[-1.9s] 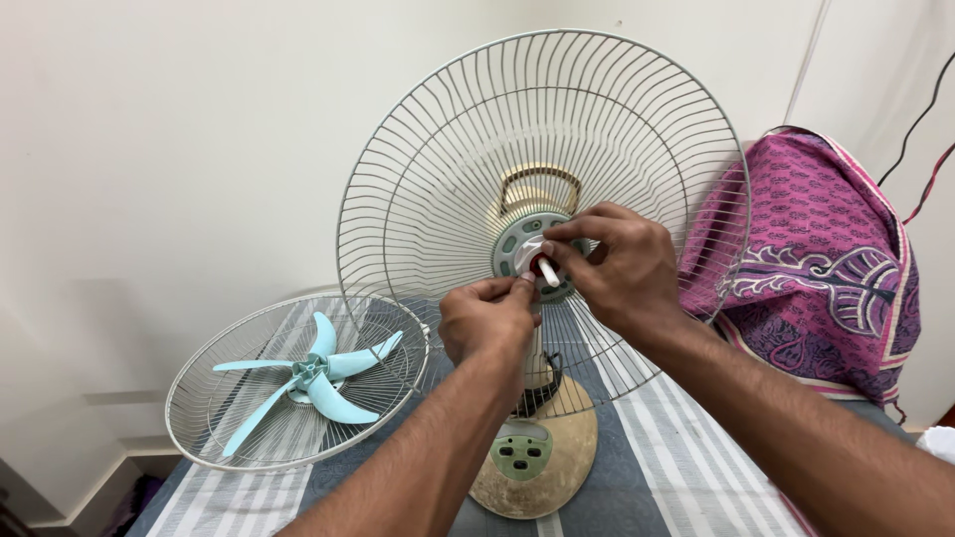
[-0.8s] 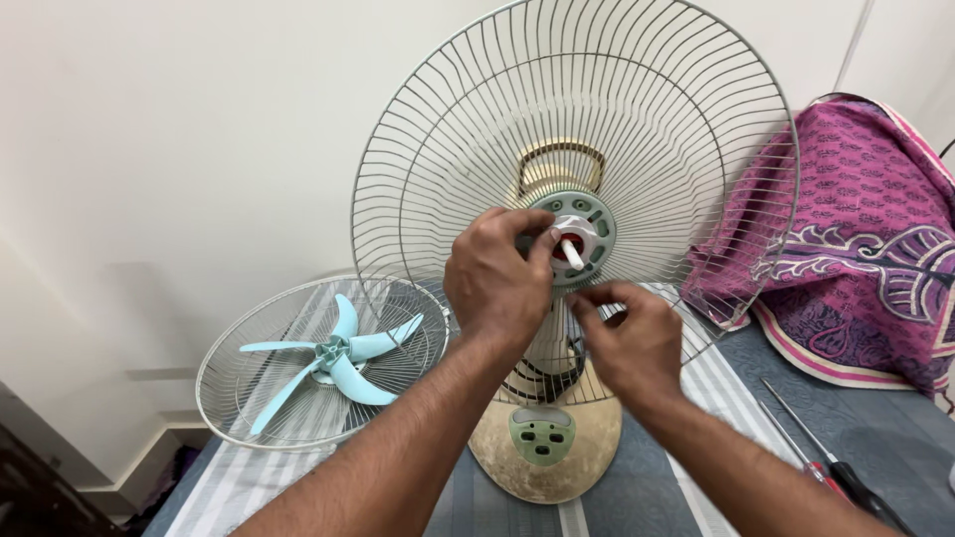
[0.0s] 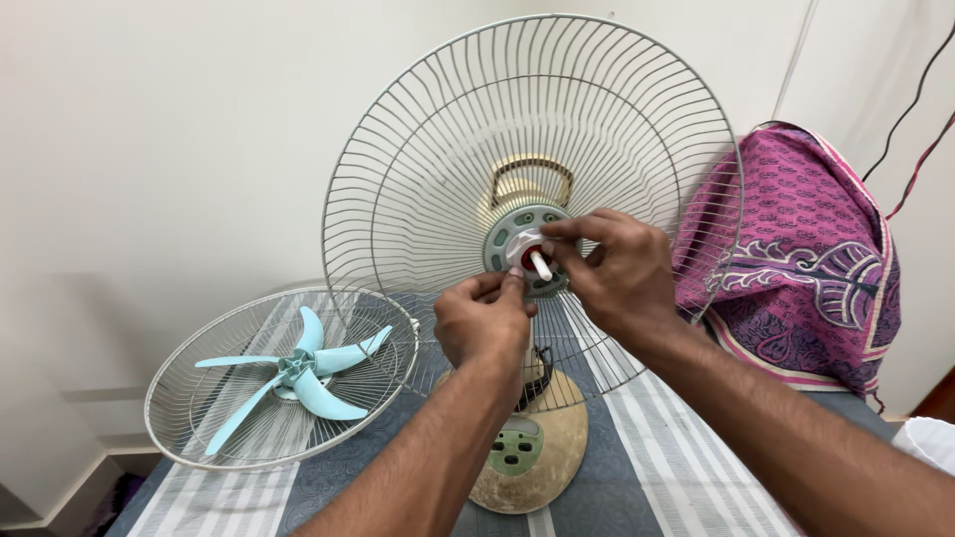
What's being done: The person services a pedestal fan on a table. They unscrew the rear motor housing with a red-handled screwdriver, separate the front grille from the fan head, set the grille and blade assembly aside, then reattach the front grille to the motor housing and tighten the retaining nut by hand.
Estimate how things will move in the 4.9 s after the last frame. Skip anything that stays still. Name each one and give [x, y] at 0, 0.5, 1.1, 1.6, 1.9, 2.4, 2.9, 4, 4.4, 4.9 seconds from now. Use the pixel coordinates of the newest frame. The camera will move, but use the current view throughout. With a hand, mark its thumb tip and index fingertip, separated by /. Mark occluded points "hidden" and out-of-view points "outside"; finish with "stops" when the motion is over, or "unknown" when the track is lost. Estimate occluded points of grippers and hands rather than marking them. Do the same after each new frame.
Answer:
left hand: [517, 276]/[514, 286] [513, 254]/[507, 251] [523, 243]/[521, 230] [509, 275]/[506, 279] [508, 267]/[500, 270] [513, 252]/[505, 246] [530, 235]/[525, 235] [516, 281]/[512, 285] [509, 272]/[504, 278] [504, 261]/[499, 259]
right hand: [546, 242]/[547, 230] [553, 265]/[558, 257] [547, 279]/[550, 272] [541, 238]/[541, 231] [541, 239]/[547, 231] [552, 244]/[560, 242] [554, 264]/[562, 270] [547, 245]/[550, 240] [554, 248]/[555, 241] [556, 265]/[563, 257]

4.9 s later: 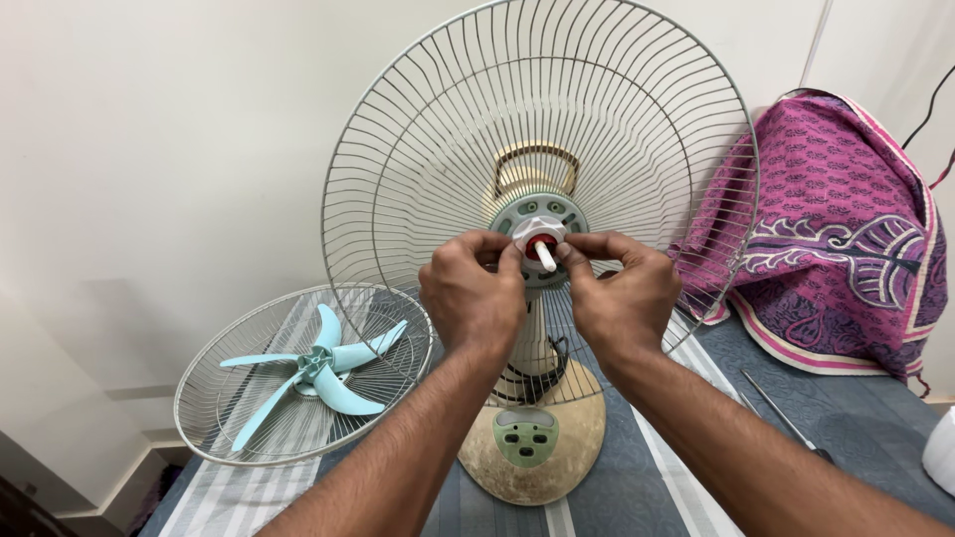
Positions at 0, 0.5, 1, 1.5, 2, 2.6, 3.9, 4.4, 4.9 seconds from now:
left hand: [511, 253]/[506, 251] [519, 267]/[513, 279] [516, 259]/[532, 275] [516, 247]/[517, 276] [519, 233]/[510, 252] [506, 256]/[499, 269] [515, 246]/[505, 260] [516, 238]/[506, 256] [516, 234]/[505, 247]
right hand: [565, 255]/[573, 246] [559, 233]/[562, 215] [553, 231]/[554, 224] [562, 235]/[554, 214] [565, 251]/[568, 230] [566, 242]/[572, 220] [557, 233]/[553, 218] [563, 239]/[561, 218] [567, 252]/[565, 224]

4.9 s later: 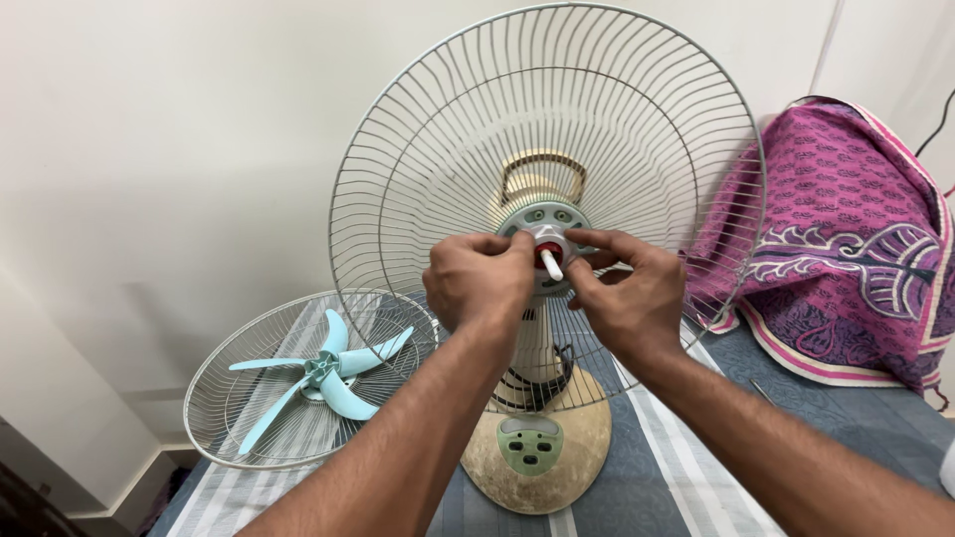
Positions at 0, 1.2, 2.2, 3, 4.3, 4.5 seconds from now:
left hand: [521, 242]/[511, 255] [524, 263]/[530, 275] [523, 257]/[529, 276] [523, 250]/[515, 263] [520, 241]/[513, 251] [518, 238]/[506, 246]
right hand: [573, 261]/[571, 232] [564, 238]/[566, 229] [552, 242]/[552, 234] [565, 240]/[565, 234] [561, 251]/[563, 235] [561, 253]/[566, 235]

